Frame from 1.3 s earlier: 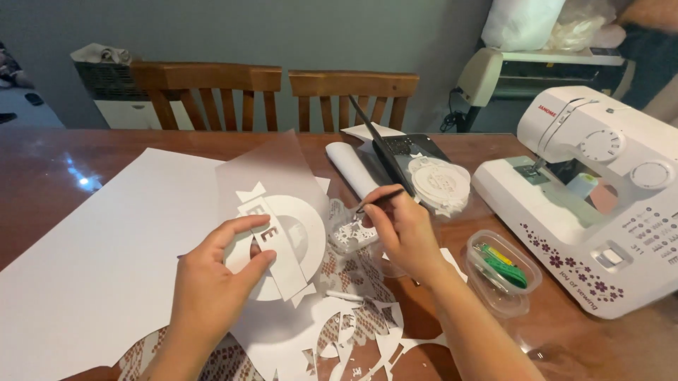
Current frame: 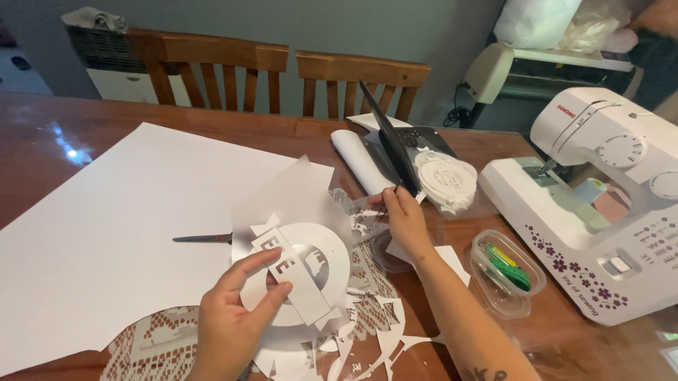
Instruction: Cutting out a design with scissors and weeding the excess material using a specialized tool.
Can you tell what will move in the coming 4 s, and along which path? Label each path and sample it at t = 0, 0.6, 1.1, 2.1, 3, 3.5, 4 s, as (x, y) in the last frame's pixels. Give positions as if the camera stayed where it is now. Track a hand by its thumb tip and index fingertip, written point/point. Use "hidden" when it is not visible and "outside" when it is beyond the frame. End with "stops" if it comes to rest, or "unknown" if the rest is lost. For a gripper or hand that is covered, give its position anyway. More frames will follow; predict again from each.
black weeding tweezers: (390, 195) (334, 298) (402, 233) (423, 230) (377, 265) (390, 256) (388, 254)
left hand: (285, 286)/(280, 254) (295, 297)/(287, 265) (290, 299)/(278, 261) (283, 300)/(258, 267) (289, 312)/(271, 282) (287, 306)/(265, 274) (287, 300)/(262, 273)
right hand: (388, 191)/(376, 200) (317, 288)/(310, 275) (365, 237)/(372, 223) (437, 224)/(407, 210) (360, 269)/(360, 253) (376, 265)/(373, 251) (375, 266)/(372, 253)

